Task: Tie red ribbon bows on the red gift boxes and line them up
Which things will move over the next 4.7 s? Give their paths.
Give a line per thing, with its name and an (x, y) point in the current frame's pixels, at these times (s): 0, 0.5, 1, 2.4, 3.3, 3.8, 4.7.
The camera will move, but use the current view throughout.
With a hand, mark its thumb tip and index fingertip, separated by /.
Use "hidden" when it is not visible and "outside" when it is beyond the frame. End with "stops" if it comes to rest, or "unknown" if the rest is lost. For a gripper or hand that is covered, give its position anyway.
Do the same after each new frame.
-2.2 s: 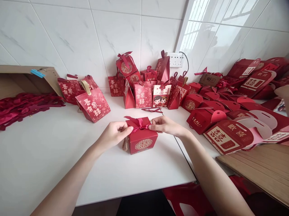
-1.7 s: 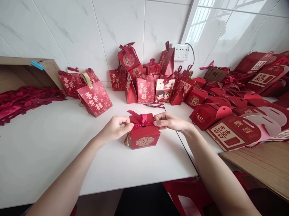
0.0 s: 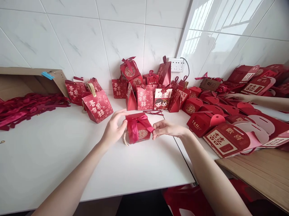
red gift box with gold emblem, ribbon bow and gold cord: (138, 129) (139, 126) (137, 129) (138, 137) stops
left hand: (126, 119)/(130, 115) (133, 126)/(137, 128) (133, 122)/(135, 119) (137, 125)/(137, 119) (128, 122)/(124, 128) (132, 122)/(128, 125) (127, 125)/(127, 124)
right hand: (153, 133)/(154, 134) (136, 141)/(133, 147) (127, 150)/(130, 157) (153, 119)/(158, 128) (145, 127)/(154, 129) stops

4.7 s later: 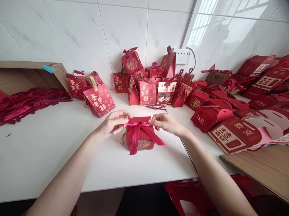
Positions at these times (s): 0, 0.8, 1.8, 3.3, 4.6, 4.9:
red gift box with gold emblem, ribbon bow and gold cord: (141, 136) (140, 136) (140, 137) (141, 138) (143, 127) (141, 127)
left hand: (129, 121)/(129, 120) (130, 123)/(129, 120) (127, 115)/(127, 119) (139, 128)/(139, 130) (133, 116)/(127, 125) (130, 116)/(123, 125)
right hand: (147, 123)/(156, 127) (146, 124)/(154, 128) (153, 127)/(160, 140) (163, 149)/(164, 152) (150, 114)/(156, 122) (148, 115)/(155, 122)

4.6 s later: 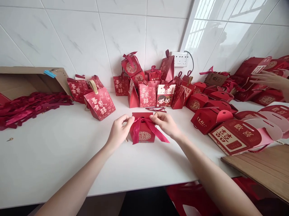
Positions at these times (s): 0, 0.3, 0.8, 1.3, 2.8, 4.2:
red gift box with gold emblem, ribbon bow and gold cord: (143, 129) (141, 130) (142, 130) (140, 130) (150, 122) hidden
left hand: (133, 118)/(127, 127) (130, 118)/(124, 127) (130, 119)/(123, 127) (131, 121)/(126, 129) (149, 136)/(150, 138) outside
right hand: (150, 116)/(156, 124) (148, 117)/(155, 125) (150, 116)/(157, 123) (140, 137)/(133, 134) (149, 132)/(171, 99) unknown

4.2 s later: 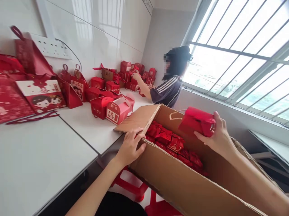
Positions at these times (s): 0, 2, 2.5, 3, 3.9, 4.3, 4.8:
left hand: (143, 143)/(145, 139) (142, 143)/(146, 138) (100, 145)/(106, 136) unknown

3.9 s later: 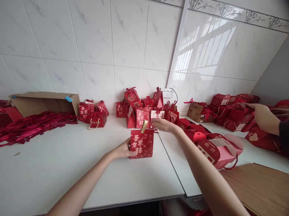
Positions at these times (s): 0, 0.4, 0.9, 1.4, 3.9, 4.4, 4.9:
left hand: (138, 155)/(139, 141) (140, 132)/(139, 135) (136, 136)/(139, 136) (137, 137)/(142, 132) (152, 156)/(150, 136) (154, 165)/(159, 149) (138, 155)/(133, 145)
right hand: (153, 122)/(151, 125) (145, 134)/(145, 135) (141, 139)/(142, 141) (142, 138)/(142, 141) (134, 141)/(137, 143) unknown

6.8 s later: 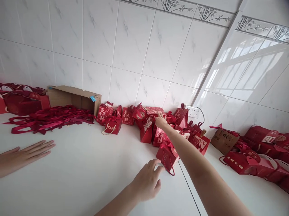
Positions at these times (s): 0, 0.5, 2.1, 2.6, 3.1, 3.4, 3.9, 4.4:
red floral gift box with gold loop handle: (154, 113) (162, 106) (134, 130) (135, 127) stops
red hexagonal gift box with gold emblem and bow: (140, 114) (140, 114) (140, 114) (142, 112) (151, 100) (170, 113) (176, 114) (176, 114)
red gift box with ribbon bow and red cord handle: (168, 156) (168, 156) (168, 156) (168, 156) (168, 156) (168, 156) (168, 156) (170, 165)
left hand: (156, 180)/(164, 172) (158, 181)/(163, 171) (157, 182)/(161, 180) unknown
right hand: (158, 123)/(153, 122) (162, 110)/(161, 107) (126, 123)/(126, 123) (132, 113)/(134, 109) (146, 99)/(152, 95) (169, 105)/(175, 102) (173, 143)/(176, 137) (174, 162)/(177, 143)

